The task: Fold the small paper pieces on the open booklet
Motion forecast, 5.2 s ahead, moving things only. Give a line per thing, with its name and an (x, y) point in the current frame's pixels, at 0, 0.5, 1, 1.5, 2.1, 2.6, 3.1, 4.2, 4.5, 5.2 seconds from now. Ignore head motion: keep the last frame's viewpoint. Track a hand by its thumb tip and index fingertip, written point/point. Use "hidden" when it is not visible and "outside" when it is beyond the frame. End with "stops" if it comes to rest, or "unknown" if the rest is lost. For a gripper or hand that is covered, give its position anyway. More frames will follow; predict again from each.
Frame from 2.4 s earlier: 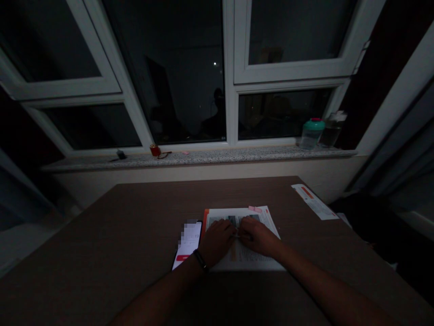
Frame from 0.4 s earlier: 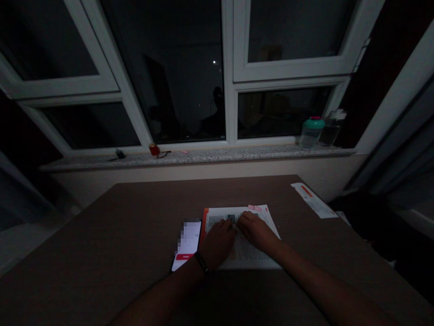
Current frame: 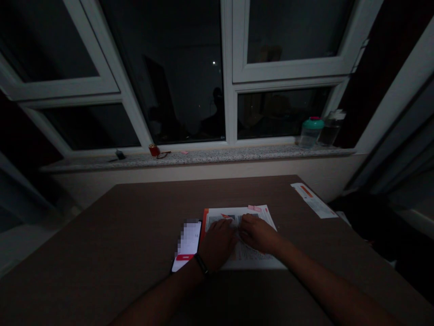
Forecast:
folded white and orange printed paper piece: (237, 231) (238, 243) (238, 242) (238, 242) (238, 246) (238, 245) (238, 241) (238, 239) (237, 238) (238, 232)
left hand: (235, 238)/(237, 230) (236, 242)/(238, 227) (236, 242)/(238, 227) (237, 247)/(239, 227) (240, 255)/(242, 227) (240, 256)/(239, 228) (239, 247)/(238, 220) (242, 252)/(238, 226) (240, 248)/(237, 224) (235, 239)/(237, 228)
right hand: (242, 235)/(242, 236) (241, 238)/(237, 236) (241, 243)/(234, 231) (242, 241)/(234, 219) (241, 246)/(234, 230) (242, 247)/(235, 226) (240, 239)/(234, 226) (242, 247)/(233, 229) (243, 243)/(233, 222) (241, 239)/(235, 226)

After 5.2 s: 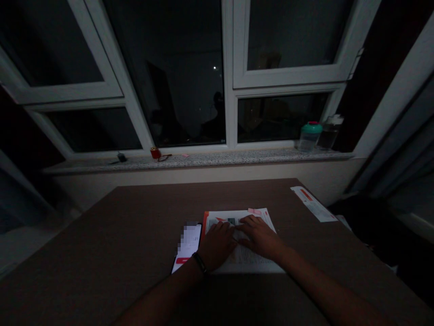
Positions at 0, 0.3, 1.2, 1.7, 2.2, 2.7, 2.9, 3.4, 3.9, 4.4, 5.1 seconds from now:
folded white and orange printed paper piece: (238, 235) (237, 235) (233, 239) (236, 241) (237, 247) (237, 248) (236, 247) (237, 251) (237, 247) (236, 245) (236, 241)
left hand: (235, 243)/(237, 231) (233, 240)/(231, 240) (231, 239)/(234, 233) (231, 237)/(231, 232) (231, 239)/(230, 227) (236, 241)/(231, 228) (235, 242)/(232, 226) (232, 240)/(233, 234) (232, 240)/(233, 234) (234, 242)/(232, 234) (230, 236)/(232, 235)
right hand: (241, 243)/(235, 229) (245, 232)/(244, 230) (242, 237)/(236, 226) (241, 234)/(238, 222) (238, 244)/(234, 230) (239, 241)/(237, 226) (242, 239)/(237, 226) (241, 237)/(239, 234) stops

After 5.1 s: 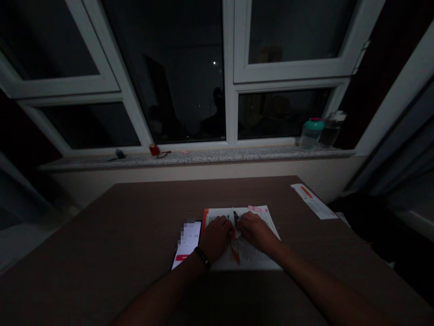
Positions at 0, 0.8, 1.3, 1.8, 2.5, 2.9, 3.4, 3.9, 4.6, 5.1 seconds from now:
left hand: (229, 232)/(232, 232) (232, 232)/(232, 232) (233, 233)/(230, 231) (231, 231)/(230, 232) (234, 239)/(233, 234) (234, 240)/(238, 233) (237, 244)/(236, 231) (226, 233)/(236, 229) stops
right hand: (243, 231)/(240, 232) (242, 232)/(239, 232) (241, 230)/(239, 227) (242, 231)/(238, 232) (242, 234)/(240, 232) (243, 236)/(239, 230) (243, 239)/(239, 233) (245, 241)/(237, 232) (242, 230)/(242, 230) (242, 230)/(243, 231)

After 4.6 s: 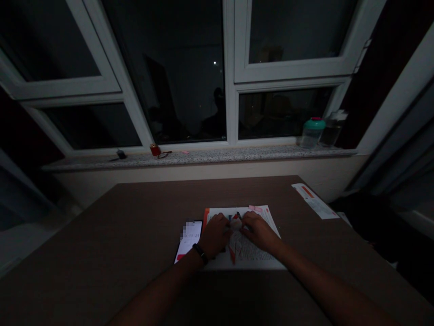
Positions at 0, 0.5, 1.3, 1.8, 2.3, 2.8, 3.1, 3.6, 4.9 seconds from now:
left hand: (229, 231)/(230, 229) (227, 230)/(228, 229) (228, 229)/(230, 229) (236, 239)/(233, 234) (232, 237)/(235, 236) (236, 243)/(236, 236) (235, 242)/(236, 236) (237, 244)/(239, 234) (230, 230)/(228, 234)
right hand: (243, 229)/(243, 230) (243, 230)/(243, 231) (243, 228)/(244, 231) (244, 232)/(241, 233) (240, 235)/(240, 230) (243, 240)/(241, 233) (243, 239)/(241, 232) (246, 233)/(239, 223) (239, 233)/(240, 238)

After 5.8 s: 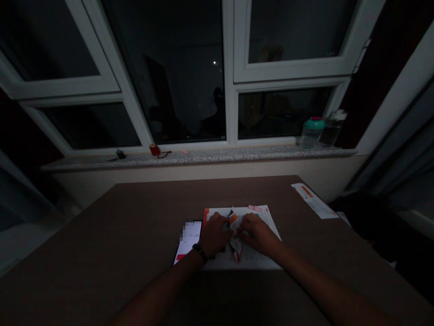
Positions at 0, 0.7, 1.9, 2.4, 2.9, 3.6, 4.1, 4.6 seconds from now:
left hand: (230, 230)/(230, 224) (230, 231)/(228, 230) (230, 231)/(235, 234) (230, 239)/(238, 235) (234, 242)/(236, 235) (231, 239)/(236, 235) (232, 239)/(238, 237) (233, 241)/(234, 235)

